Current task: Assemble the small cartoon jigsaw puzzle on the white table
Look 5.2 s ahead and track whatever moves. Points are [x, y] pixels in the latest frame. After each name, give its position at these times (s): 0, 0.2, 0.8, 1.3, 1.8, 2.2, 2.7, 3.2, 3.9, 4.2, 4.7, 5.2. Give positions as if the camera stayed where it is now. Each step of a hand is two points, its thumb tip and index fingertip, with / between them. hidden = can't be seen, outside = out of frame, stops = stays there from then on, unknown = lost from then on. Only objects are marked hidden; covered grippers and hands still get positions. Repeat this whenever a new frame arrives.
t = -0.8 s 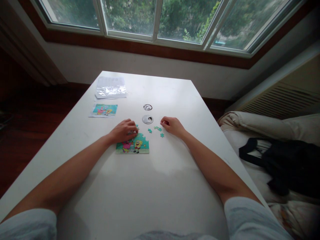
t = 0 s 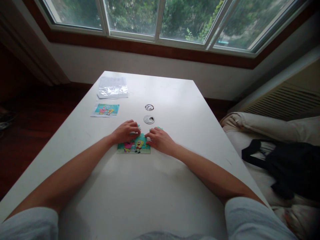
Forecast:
left hand: [139, 134]/[140, 135] [141, 140]/[142, 142] [142, 143]/[143, 143] [142, 142]/[143, 143] [141, 142]/[144, 143] [141, 142]/[144, 143] [141, 142]/[145, 142] [142, 141]/[144, 141] [142, 137]/[143, 138] [141, 139]/[143, 138] [141, 141]/[143, 142] [141, 139]/[139, 140]
right hand: [146, 143]/[146, 139] [146, 143]/[146, 139] [154, 133]/[151, 131] [164, 131]/[165, 131] [163, 130]/[165, 129] [163, 130]/[160, 128] [148, 140]/[147, 137] [148, 141]/[147, 137] [148, 140]/[147, 136] [149, 140]/[147, 137] [150, 139]/[148, 140] [148, 138]/[145, 138]

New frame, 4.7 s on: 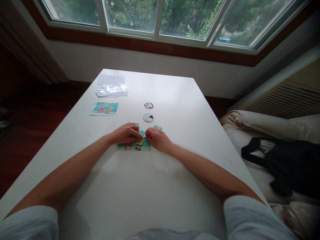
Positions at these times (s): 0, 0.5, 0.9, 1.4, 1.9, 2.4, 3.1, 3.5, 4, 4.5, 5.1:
left hand: [140, 139]/[142, 140] [140, 137]/[138, 138] [141, 142]/[145, 141] [134, 125]/[135, 126] [133, 126]/[137, 124] [132, 124]/[134, 123] [139, 135]/[140, 135] [136, 126]/[136, 127] [130, 121]/[131, 122] stops
right hand: [149, 138]/[147, 138] [147, 136]/[144, 136] [147, 136]/[146, 135] [150, 132]/[149, 131] [161, 121]/[160, 122] [162, 129]/[161, 128] [163, 133]/[163, 131] [159, 127]/[156, 126] [163, 127]/[161, 126] stops

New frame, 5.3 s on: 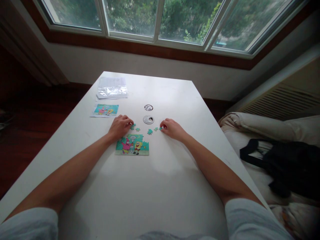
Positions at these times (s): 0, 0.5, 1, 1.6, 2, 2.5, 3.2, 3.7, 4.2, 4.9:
teal jigsaw piece: [150, 132] [150, 132] [150, 132] [150, 132] [150, 132] [150, 132] [151, 133] [149, 134] [149, 134] [148, 139]
left hand: [131, 125]/[133, 125] [132, 124]/[135, 124] [133, 126]/[136, 125] [133, 128]/[134, 126] [132, 125]/[135, 122] [131, 124]/[133, 121] [132, 124]/[134, 122] [134, 129]/[137, 129] [135, 129]/[137, 129] [142, 144]/[144, 144]
right hand: [163, 129]/[161, 128] [161, 130]/[160, 128] [162, 129]/[161, 128] [161, 129]/[161, 128] [161, 129]/[161, 128] [160, 128]/[159, 126] [153, 134]/[151, 132] [153, 134]/[151, 131] [155, 133]/[154, 131] [149, 139]/[148, 139]

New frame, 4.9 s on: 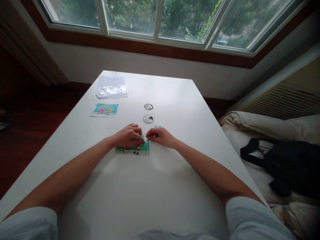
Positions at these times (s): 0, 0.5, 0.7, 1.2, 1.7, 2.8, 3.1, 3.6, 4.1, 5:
partly assembled cartoon jigsaw puzzle: [133, 146] [133, 146] [133, 146] [133, 146] [133, 146] [136, 143] [138, 144] [140, 144] [149, 144] [151, 145]
teal jigsaw piece: [147, 139] [147, 139] [147, 139] [149, 134] [149, 133] [149, 133] [150, 133] [150, 133] [154, 132] hidden
teal jigsaw piece: [155, 128] [155, 128] [155, 128] [155, 128] [155, 128] [157, 127] [154, 124] [154, 126] [152, 126] [143, 134]
left hand: [141, 143]/[144, 143] [142, 143]/[144, 144] [142, 143]/[144, 144] [128, 120]/[131, 120] [141, 142]/[144, 142] [144, 154]/[148, 144] [145, 159]/[150, 147] [140, 155]/[142, 149] [144, 161]/[150, 151] [145, 162]/[152, 151]
right hand: [149, 139]/[147, 138] [149, 139]/[147, 139] [149, 139]/[146, 139] [151, 135]/[148, 135] [162, 124]/[161, 124] [156, 128]/[156, 126] [156, 126]/[152, 125] [155, 127]/[155, 126] [153, 126]/[152, 127] [143, 132]/[143, 133]

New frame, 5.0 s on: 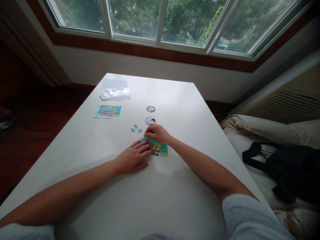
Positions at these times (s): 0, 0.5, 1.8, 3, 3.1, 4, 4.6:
teal jigsaw piece: [140, 131] [140, 131] [140, 131] [148, 131] [147, 132] [150, 132] [148, 134]
left hand: [148, 164]/[154, 152] [148, 164]/[154, 152] [145, 155]/[149, 142] [145, 153]/[148, 152] stops
right hand: [146, 134]/[146, 135] [147, 135]/[147, 134] [159, 133]/[155, 131] [150, 132]/[146, 131] [150, 132]/[145, 132] [151, 133]/[149, 131] [149, 134]/[147, 133]

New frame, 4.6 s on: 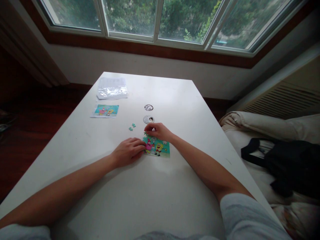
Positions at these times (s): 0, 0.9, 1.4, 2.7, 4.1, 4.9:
partly assembled cartoon jigsaw puzzle: [155, 147] [155, 147] [156, 145] [152, 142] stops
teal jigsaw piece: [130, 129] [130, 129] [130, 129] [131, 128] [137, 130] [137, 132]
left hand: [142, 152]/[146, 150] [143, 152]/[146, 150] [142, 152]/[147, 150] [131, 130]/[132, 128] [136, 133]/[137, 130] [138, 133]/[139, 131]

